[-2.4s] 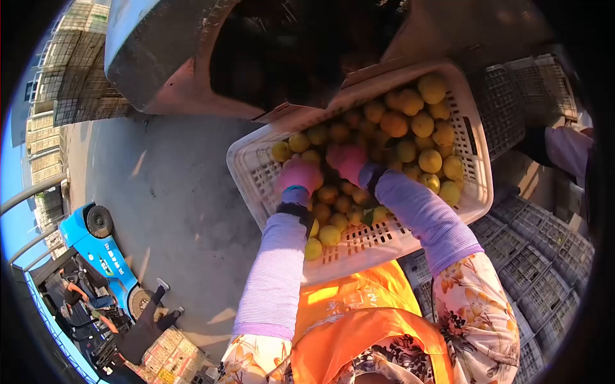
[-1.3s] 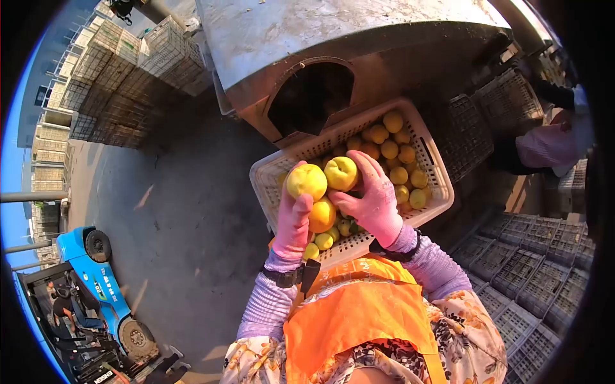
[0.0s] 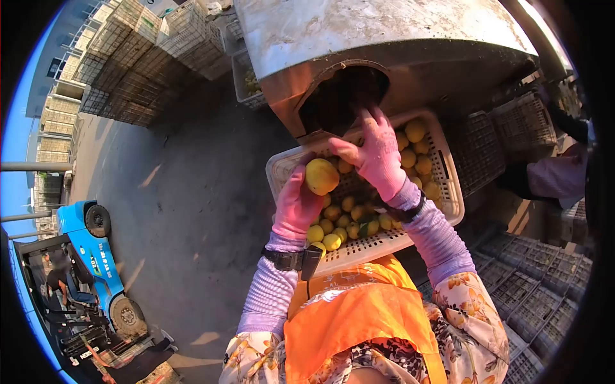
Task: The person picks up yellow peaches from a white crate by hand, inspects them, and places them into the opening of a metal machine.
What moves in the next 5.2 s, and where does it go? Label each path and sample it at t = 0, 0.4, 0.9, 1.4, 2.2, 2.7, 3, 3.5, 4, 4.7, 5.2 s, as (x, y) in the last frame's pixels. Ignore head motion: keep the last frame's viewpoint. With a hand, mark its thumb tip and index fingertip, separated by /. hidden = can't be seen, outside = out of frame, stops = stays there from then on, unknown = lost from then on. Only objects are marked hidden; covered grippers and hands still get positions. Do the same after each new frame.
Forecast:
yellow peach: (322, 177) (345, 172) (337, 125) hidden hidden hidden hidden hidden hidden hidden hidden
yellow peach: hidden hidden hidden hidden (378, 173) (373, 183) (363, 173) (329, 99) hidden hidden hidden
yellow peach: hidden hidden hidden hidden hidden (341, 174) (325, 178) (312, 164) (338, 166) (329, 89) hidden
yellow peach: hidden hidden hidden hidden hidden (336, 197) (340, 209) (313, 205) (333, 205) (320, 173) (345, 167)
left hand: (300, 170)/(313, 153) (314, 166)/(337, 161) (290, 169)/(312, 165) (329, 198)/(330, 191) (324, 205)/(320, 187) (336, 165)/(342, 165) (300, 175)/(338, 164) (285, 160)/(325, 158) (309, 151)/(338, 146) (303, 158)/(317, 150) (320, 159)/(342, 152)
right hand: (332, 145)/(356, 103) (338, 194)/(353, 150) (327, 136)/(348, 109) (346, 172)/(346, 168) (379, 183)/(370, 160) (375, 205)/(372, 165) (366, 197)/(375, 158) (319, 112)/(338, 90) (345, 188)/(342, 143) (320, 112)/(338, 77) (343, 189)/(353, 142)

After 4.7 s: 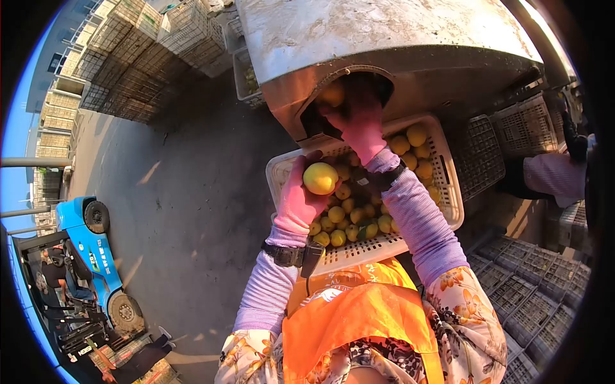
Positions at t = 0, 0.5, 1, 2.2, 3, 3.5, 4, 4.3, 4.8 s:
yellow peach: (320, 179) (346, 174) (339, 167) hidden hidden hidden hidden hidden hidden
yellow peach: hidden hidden hidden (351, 181) (333, 81) hidden hidden hidden hidden
yellow peach: hidden hidden hidden (327, 176) (316, 172) (330, 104) hidden hidden hidden
yellow peach: hidden hidden hidden (334, 202) (313, 213) (320, 182) (336, 150) (329, 88) hidden
left hand: (303, 164)/(318, 154) (320, 165)/(342, 158) (340, 176)/(336, 158) (328, 176)/(321, 169) (291, 164)/(337, 170) (293, 158)/(324, 156) (318, 165)/(305, 147) (304, 175)/(295, 174) (315, 177)/(312, 181)
right hand: (321, 117)/(340, 81) (343, 196)/(355, 150) (338, 190)/(351, 148) (351, 197)/(350, 166) (331, 129)/(345, 89) (320, 117)/(343, 93) (328, 165)/(348, 132) (326, 113)/(344, 87) (337, 193)/(337, 189)

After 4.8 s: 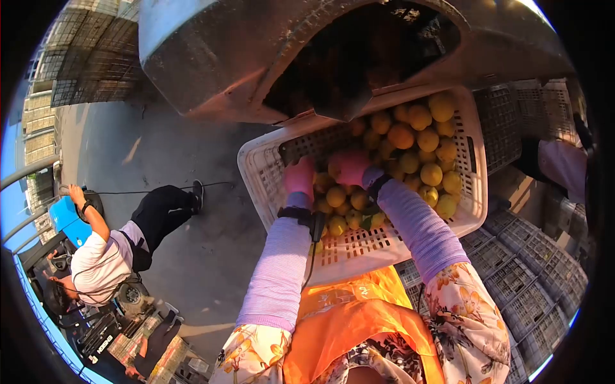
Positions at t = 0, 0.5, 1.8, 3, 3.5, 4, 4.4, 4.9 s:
yellow peach: hidden hidden hidden (389, 229) (331, 47) hidden hidden hidden
yellow peach: hidden hidden hidden (350, 258) (310, 185) hidden hidden hidden
left hand: (308, 155)/(305, 158) (331, 226)/(361, 198) (333, 177)/(315, 163) (348, 226)/(367, 195) (268, 176)/(298, 156) (283, 168)/(296, 162) (341, 154)/(312, 154) (298, 182)/(285, 168)
right hand: (338, 176)/(337, 168) (378, 240)/(408, 179) (347, 177)/(346, 167) (373, 253)/(416, 190) (316, 95)/(355, 37) (306, 85)/(334, 49) (363, 170)/(361, 166) (359, 189)/(357, 160)

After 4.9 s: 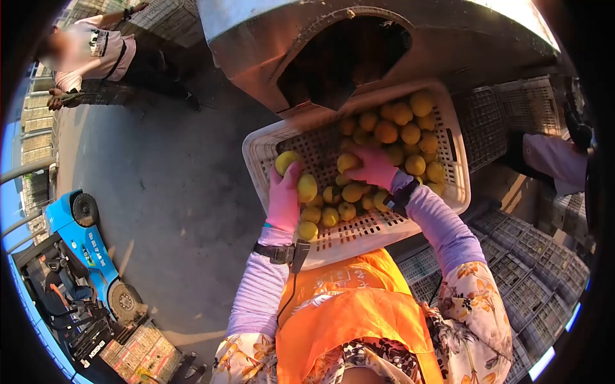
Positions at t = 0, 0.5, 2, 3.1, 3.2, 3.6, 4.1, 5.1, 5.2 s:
yellow peach: (349, 163) (360, 196) hidden hidden hidden hidden hidden hidden hidden
yellow peach: (288, 163) (315, 186) (329, 90) hidden hidden hidden hidden hidden hidden
yellow peach: (307, 187) (329, 228) (304, 184) (317, 54) (319, 37) hidden hidden hidden hidden
yellow peach: hidden hidden hidden hidden hidden hidden (331, 170) (345, 154) (351, 158)
yellow peach: hidden hidden hidden hidden hidden hidden (346, 210) (340, 220) (332, 207)
left hand: (294, 166)/(282, 157) (321, 199)/(319, 168) (275, 141)/(311, 134) (312, 164)/(302, 155) (338, 179)/(320, 165) (363, 185)/(349, 165) (338, 181)/(324, 150) (341, 184)/(318, 121) (361, 216)/(321, 122)
right hand: (348, 174)/(346, 150) (361, 230)/(369, 163) (317, 105)/(343, 68) (308, 72)/(333, 37) (321, 95)/(337, 59) (339, 148)/(338, 144) (358, 185)/(379, 124) (337, 198)/(366, 130) (335, 193)/(370, 124)

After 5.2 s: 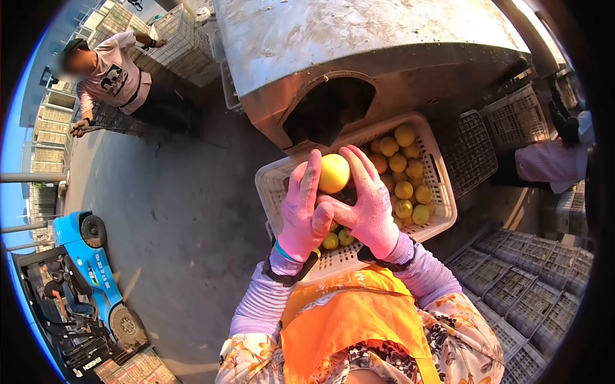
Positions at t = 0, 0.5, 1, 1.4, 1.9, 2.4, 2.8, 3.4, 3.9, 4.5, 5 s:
yellow peach: (321, 211) (301, 184) (320, 121) hidden hidden hidden hidden hidden hidden hidden hidden
yellow peach: hidden hidden hidden hidden hidden (361, 189) (369, 192) (362, 188) (309, 92) hidden hidden
yellow peach: hidden hidden hidden hidden hidden hidden hidden hidden (298, 197) (328, 183) (314, 111)
yellow peach: hidden hidden hidden hidden hidden hidden hidden (312, 211) (263, 221) (290, 207) (295, 178)
yellow peach: hidden hidden hidden hidden hidden hidden hidden (333, 223) (289, 230) (307, 219) (302, 208)
left hand: (337, 208)/(311, 151) (315, 184)/(292, 156) (292, 183)/(287, 175) (338, 241)/(321, 221) (336, 245)/(324, 231) (343, 233)/(333, 225) (341, 216)/(335, 219) (278, 207)/(322, 188) (235, 214)/(280, 207) (250, 195)/(311, 194) (269, 170)/(309, 174)
right hand: (323, 201)/(346, 151) (307, 123)/(332, 89) (313, 135)/(331, 103) (334, 211)/(330, 206) (332, 228)/(325, 213) (363, 206)/(356, 170) (377, 196)/(365, 173) (351, 210)/(369, 167) (308, 147)/(328, 103) (327, 209)/(342, 163) (304, 128)/(324, 102)

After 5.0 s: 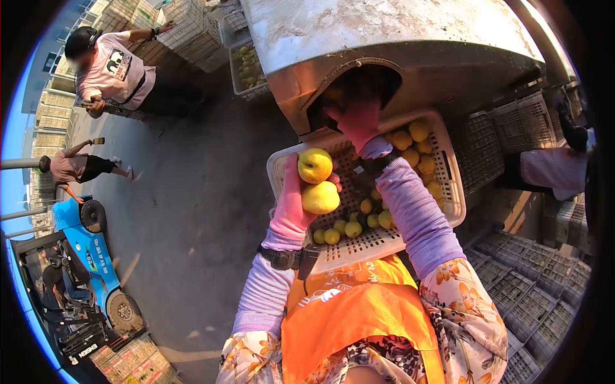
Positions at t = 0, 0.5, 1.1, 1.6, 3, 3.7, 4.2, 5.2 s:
yellow peach: (314, 165) (335, 111) hidden hidden hidden hidden hidden hidden
yellow peach: (320, 197) (327, 178) (343, 162) hidden hidden hidden hidden hidden
yellow peach: hidden hidden hidden hidden (373, 195) (333, 94) hidden hidden
yellow peach: hidden hidden hidden hidden (339, 177) (317, 162) (344, 130) hidden
yellow peach: hidden hidden hidden hidden (339, 217) (316, 198) (328, 186) (342, 162)
left hand: (288, 155)/(329, 162) (328, 170)/(325, 151) (325, 158)/(332, 148) (341, 240)/(340, 218) (323, 175)/(344, 172) (293, 155)/(323, 162) (295, 140)/(331, 134) (345, 166)/(329, 136)
right hand: (323, 115)/(344, 90) (326, 117)/(348, 88) (333, 184)/(348, 142) (340, 176)/(337, 160) (370, 217)/(378, 174) (323, 107)/(342, 77) (335, 144)/(355, 110) (334, 182)/(349, 138)

